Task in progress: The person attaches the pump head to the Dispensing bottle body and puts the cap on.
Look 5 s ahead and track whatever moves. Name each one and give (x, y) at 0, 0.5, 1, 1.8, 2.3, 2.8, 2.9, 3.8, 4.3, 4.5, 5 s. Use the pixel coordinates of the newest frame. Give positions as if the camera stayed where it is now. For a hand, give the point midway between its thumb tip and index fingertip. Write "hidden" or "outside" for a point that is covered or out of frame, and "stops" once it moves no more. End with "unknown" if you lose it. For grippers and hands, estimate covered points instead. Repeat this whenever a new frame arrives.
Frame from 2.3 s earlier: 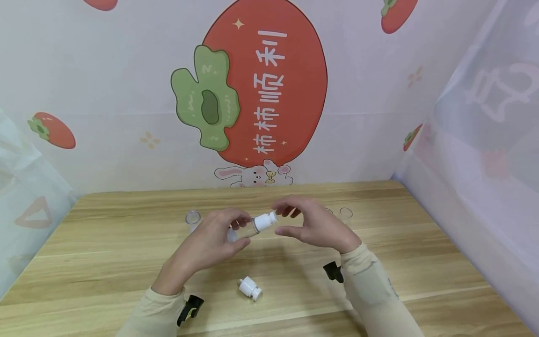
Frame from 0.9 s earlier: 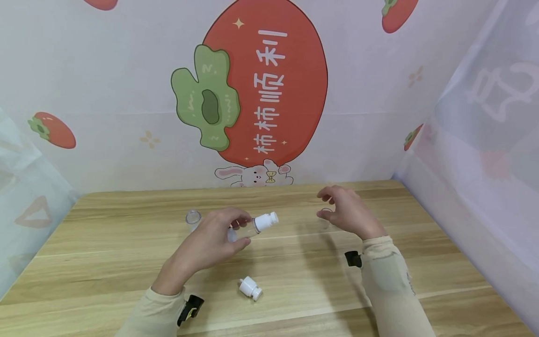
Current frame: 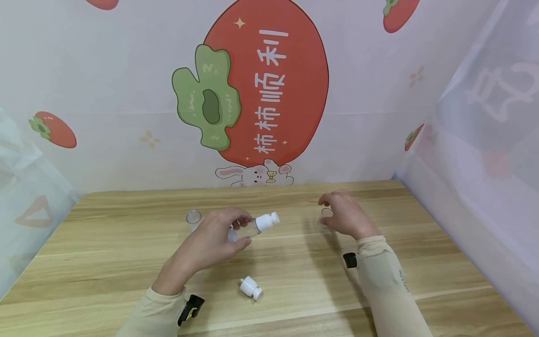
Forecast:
clear plastic cap: (325, 217) (324, 217) (322, 218) (322, 218) (322, 214) (319, 209) (318, 208) (304, 208) (295, 211) (291, 213) (286, 215)
right hand: (317, 214) (317, 215) (316, 217) (316, 217) (318, 211) (312, 208) (311, 208) (300, 208) (294, 211) (291, 212) (284, 214)

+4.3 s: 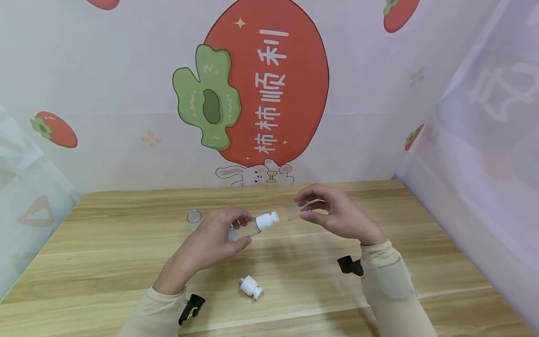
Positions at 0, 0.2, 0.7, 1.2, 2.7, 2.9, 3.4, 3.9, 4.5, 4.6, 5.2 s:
clear plastic cap: (295, 211) (291, 212) (286, 214) (280, 217) (272, 221) stops
right hand: (294, 211) (291, 211) (285, 214) (280, 216) (268, 224) (268, 223) stops

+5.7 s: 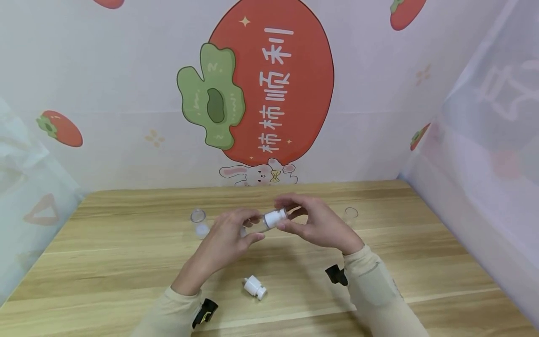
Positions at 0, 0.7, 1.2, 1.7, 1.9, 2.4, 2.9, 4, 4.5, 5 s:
clear bottle with white pump: (263, 224) (249, 215) (244, 216) (240, 216) stops
clear plastic cap: (276, 217) (256, 201) (245, 204) (239, 206) stops
left hand: (259, 230) (245, 217) (241, 218) (235, 219) (234, 219) (233, 218) (228, 206) (200, 191) (199, 213) (197, 222)
right hand: (272, 216) (282, 211) (281, 216) (278, 227) (278, 229) (277, 232) (274, 235) (261, 249) (255, 263) (248, 280)

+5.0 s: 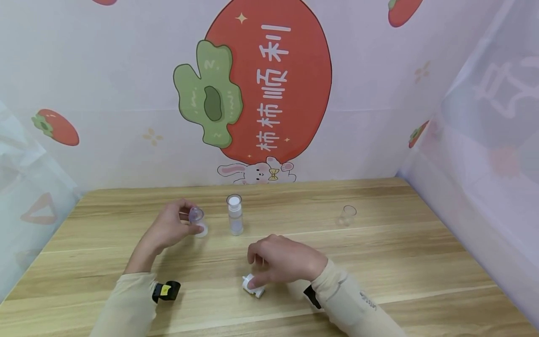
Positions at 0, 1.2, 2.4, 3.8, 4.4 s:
clear bottle body: (198, 222) (199, 200) (211, 199) (228, 209) (234, 215)
white pump head: (253, 286) (251, 283) (265, 255) (278, 231) (284, 220)
left hand: (195, 220) (197, 198) (212, 198) (231, 211) (237, 217)
right hand: (246, 278) (248, 289) (257, 258) (270, 235) (275, 225)

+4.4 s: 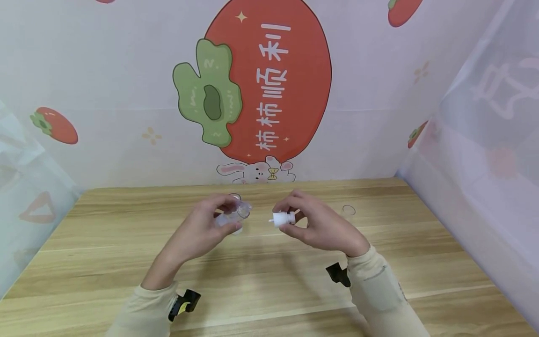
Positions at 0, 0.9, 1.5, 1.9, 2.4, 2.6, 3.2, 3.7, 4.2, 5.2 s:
clear bottle body: (233, 214) (241, 221) (242, 222) (244, 222) (246, 224) (247, 224) (249, 225) stops
left hand: (236, 216) (242, 224) (242, 226) (245, 226) (247, 227) (247, 228) (249, 229) stops
right hand: (275, 224) (277, 216) (274, 218) (272, 218) (272, 217) (271, 218) (270, 220) (267, 222) (266, 224) (263, 223)

